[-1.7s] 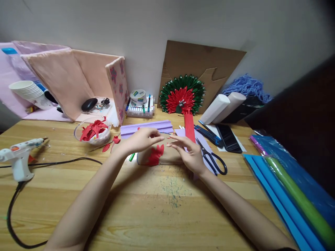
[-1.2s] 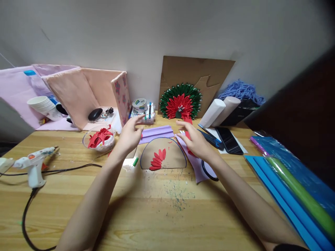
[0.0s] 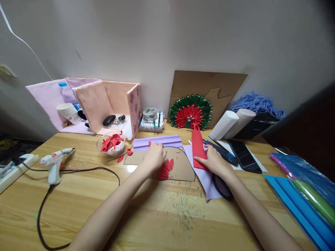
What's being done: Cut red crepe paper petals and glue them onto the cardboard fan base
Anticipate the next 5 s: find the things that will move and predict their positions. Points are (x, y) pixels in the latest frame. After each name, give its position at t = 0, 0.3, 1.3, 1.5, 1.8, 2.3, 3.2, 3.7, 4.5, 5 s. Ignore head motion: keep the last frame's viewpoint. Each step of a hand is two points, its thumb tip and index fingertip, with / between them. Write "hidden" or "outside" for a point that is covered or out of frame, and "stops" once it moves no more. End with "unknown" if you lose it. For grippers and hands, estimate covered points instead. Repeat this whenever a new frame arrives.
black-handled scissors: (220, 183) (220, 183) (220, 183) (220, 183) (220, 183) (220, 183) (220, 183) (220, 183) (220, 183) (255, 163)
long folded red crepe paper strip: (198, 148) (200, 146) (200, 139) (212, 137) stops
small red crepe paper piece: (129, 152) (129, 152) (129, 152) (129, 152) hidden hidden (175, 145) (176, 147) (200, 139) (217, 136)
red crepe paper petal: (150, 143) (150, 143) (154, 145) (156, 144) (149, 146) stops
left hand: (165, 150)/(163, 148) (173, 155)/(171, 155) (152, 145)/(152, 145) (153, 144)/(153, 146) (136, 146)/(137, 146) (133, 148)/(135, 145) (178, 150)/(179, 145) (177, 142)/(176, 147) (210, 139)/(204, 137) (228, 136)/(221, 137)
right hand: (197, 155)/(204, 147) (204, 153)/(206, 144) (197, 149)/(194, 144) (194, 150)/(192, 146) (188, 155)/(185, 153) (170, 154)/(166, 154) (176, 146)/(174, 146) (179, 146)/(179, 143) (226, 174)/(229, 171) (230, 175)/(231, 171)

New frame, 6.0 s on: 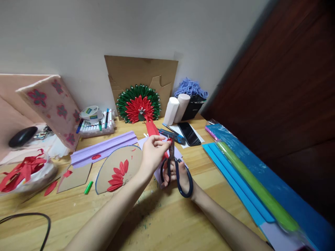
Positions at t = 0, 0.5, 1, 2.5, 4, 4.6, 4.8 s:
left hand: (173, 142)/(166, 140) (171, 140)/(165, 139) (168, 138)/(168, 143) (172, 139)/(167, 148) (166, 142)/(166, 145) (166, 139)/(165, 145) (165, 139)/(165, 144)
right hand: (182, 161)/(162, 172) (177, 165)/(165, 171) (169, 166)/(165, 170) (171, 166)/(165, 171) unknown

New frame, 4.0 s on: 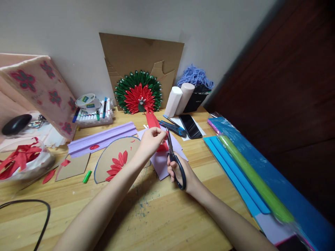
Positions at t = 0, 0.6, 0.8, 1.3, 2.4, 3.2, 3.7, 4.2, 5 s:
left hand: (166, 133)/(166, 137) (166, 131)/(165, 137) (165, 130)/(165, 136) (165, 127)/(164, 133) (169, 133)/(163, 128) (175, 136)/(166, 130) (168, 133)/(164, 128) (166, 130)/(162, 127) (168, 132)/(161, 127)

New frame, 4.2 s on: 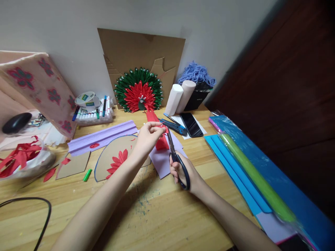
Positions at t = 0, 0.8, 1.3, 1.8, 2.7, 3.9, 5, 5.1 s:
black-handled scissors: (174, 155) (174, 156) (174, 156) (188, 148) (195, 156) stops
flat lavender paper sheet: (162, 159) (162, 159) (162, 159) (162, 159) (162, 159) (205, 142) (241, 158) (241, 158)
small red crepe paper piece: (166, 130) (166, 131) (164, 129) (165, 131) (171, 145) (172, 137) (122, 127) (103, 120)
left hand: (166, 128)/(162, 125) (168, 131)/(162, 125) (165, 129)/(161, 123) (168, 130)/(168, 128) (173, 145)/(176, 144) (175, 137)/(173, 138) (121, 126)/(126, 124) (100, 117)/(109, 114)
right hand: (169, 160)/(170, 164) (173, 160)/(169, 166) (168, 158)/(171, 164) (179, 152)/(185, 157) (173, 148)/(174, 146) (232, 141)/(230, 137) (125, 126)/(129, 120) (102, 124)/(109, 115)

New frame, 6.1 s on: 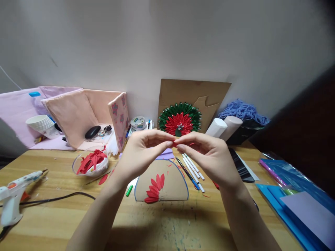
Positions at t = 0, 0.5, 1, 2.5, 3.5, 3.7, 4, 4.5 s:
small red crepe paper piece: (174, 143) (179, 143) (183, 143) (185, 144) (183, 142) stops
left hand: (174, 143)/(177, 139) (179, 145)/(178, 136) (181, 147)/(181, 138) (185, 153)/(188, 142) (181, 146)/(185, 140) (181, 145)/(184, 141) (184, 148)/(188, 140) (180, 146)/(187, 140)
right hand: (179, 146)/(176, 143) (183, 147)/(184, 141) (187, 148)/(188, 141) (188, 148)/(186, 144) (189, 145)/(187, 143) (189, 145)/(187, 143) (189, 147)/(188, 143) (191, 144)/(187, 142)

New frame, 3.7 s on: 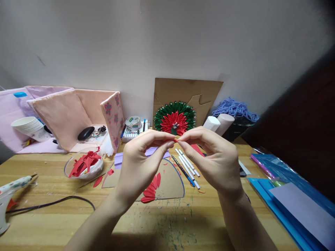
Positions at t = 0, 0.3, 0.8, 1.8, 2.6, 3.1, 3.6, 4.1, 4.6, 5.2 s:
small red crepe paper piece: (176, 140) (177, 141) (177, 140) (176, 145) (176, 147) (175, 150) (175, 147) (175, 148) (178, 148) (176, 150)
left hand: (173, 144)/(177, 140) (176, 146)/(180, 139) (173, 145)/(180, 138) (174, 149)/(177, 147) (173, 151)/(179, 144) (176, 152)/(177, 146) (176, 151)/(176, 143) (175, 147)/(174, 137) (179, 147)/(176, 136) (178, 150)/(172, 136)
right hand: (181, 143)/(180, 141) (182, 145)/(180, 141) (184, 142)/(179, 140) (180, 147)/(180, 145) (181, 150)/(179, 150) (180, 152)/(178, 153) (178, 151)/(177, 146) (179, 147)/(180, 148) (183, 148)/(182, 148) (180, 155)/(176, 159)

